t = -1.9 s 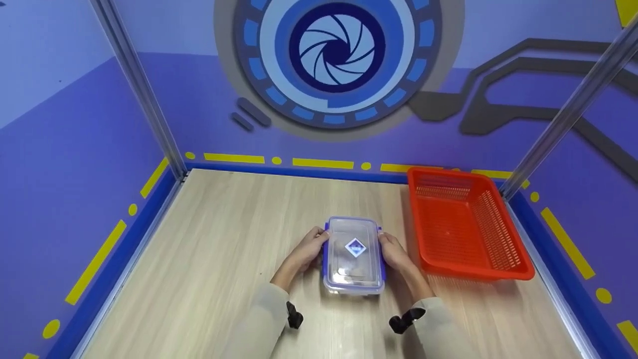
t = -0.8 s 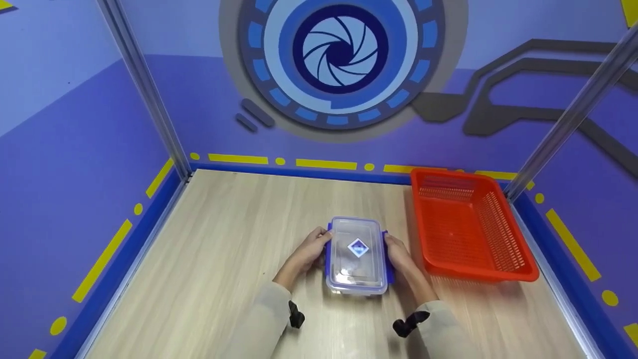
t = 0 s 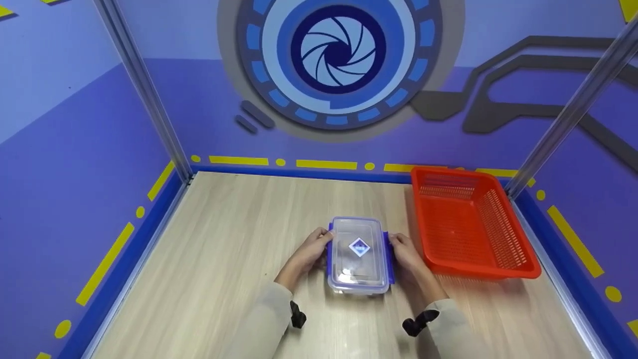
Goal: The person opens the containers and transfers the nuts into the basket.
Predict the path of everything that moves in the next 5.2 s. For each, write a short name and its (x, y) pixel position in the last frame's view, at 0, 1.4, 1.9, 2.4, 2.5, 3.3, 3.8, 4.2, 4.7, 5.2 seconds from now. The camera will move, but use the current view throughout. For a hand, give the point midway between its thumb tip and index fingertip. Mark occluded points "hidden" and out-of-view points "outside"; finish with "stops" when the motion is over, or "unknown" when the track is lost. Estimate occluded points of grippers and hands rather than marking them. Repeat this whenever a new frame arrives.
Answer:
right hand: (391, 242) (380, 239) stops

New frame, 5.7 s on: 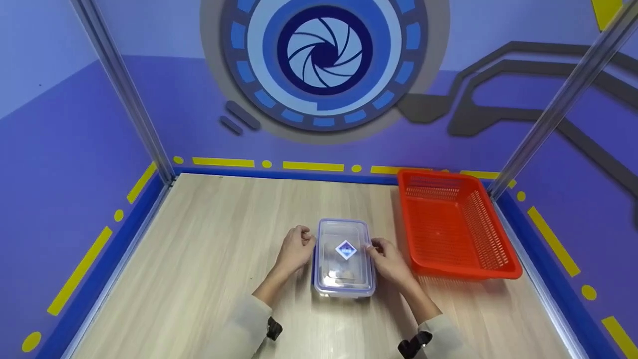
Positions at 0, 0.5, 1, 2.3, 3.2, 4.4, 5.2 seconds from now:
clear plastic lid with blue rim: (345, 256) (345, 256) (345, 256) (344, 256) (323, 237) (290, 209) (275, 220)
left hand: (315, 237) (321, 253) (322, 255) (322, 254) (299, 236) (261, 206) (249, 217)
right hand: (371, 246) (373, 257) (372, 258) (371, 258) (351, 239) (330, 209) (312, 222)

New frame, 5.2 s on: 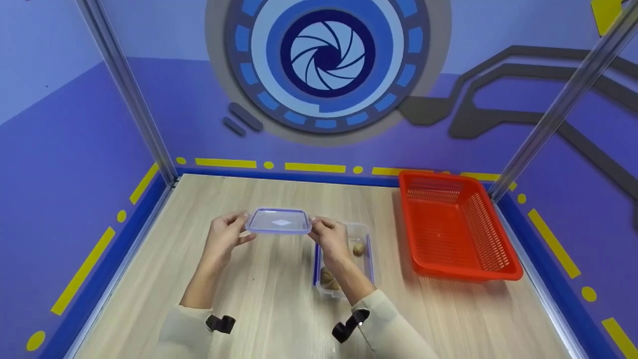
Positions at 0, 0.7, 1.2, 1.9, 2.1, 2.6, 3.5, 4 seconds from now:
clear plastic lid with blue rim: (278, 221) (261, 238) (256, 247) (259, 255) stops
left hand: (252, 218) (239, 233) (236, 243) (240, 252) stops
right hand: (315, 223) (294, 242) (288, 254) (292, 263) stops

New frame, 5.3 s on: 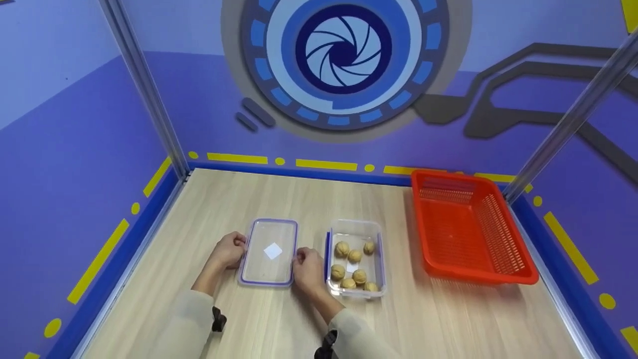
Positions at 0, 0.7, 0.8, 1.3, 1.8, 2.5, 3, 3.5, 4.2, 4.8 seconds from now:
walnut: (342, 248) (342, 248) (342, 248) (342, 248) (342, 248) (342, 248) (342, 249) (341, 250) (344, 250) (358, 233)
left hand: (248, 248) (253, 245) (255, 240) (300, 229) (329, 233) (337, 236) stops
right hand: (300, 260) (296, 261) (296, 260) (329, 246) (348, 243) (346, 247) (344, 250) (345, 252) (347, 251) (361, 237)

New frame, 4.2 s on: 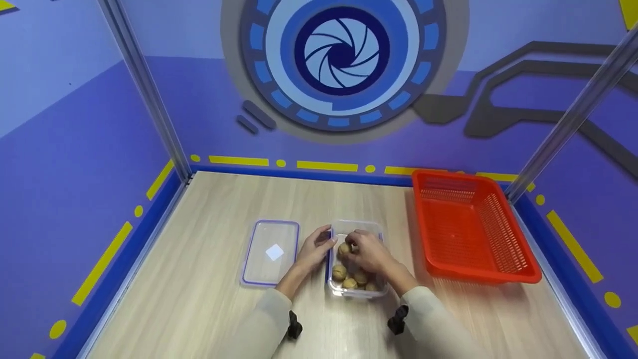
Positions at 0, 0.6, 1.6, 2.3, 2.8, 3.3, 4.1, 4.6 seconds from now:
walnut: (345, 250) (358, 233) (429, 211) (438, 221) (437, 222) (437, 223) (429, 229) (429, 229)
right hand: (348, 252) (362, 237) (433, 214) (443, 223) (444, 224) (442, 225) (441, 221) (406, 217)

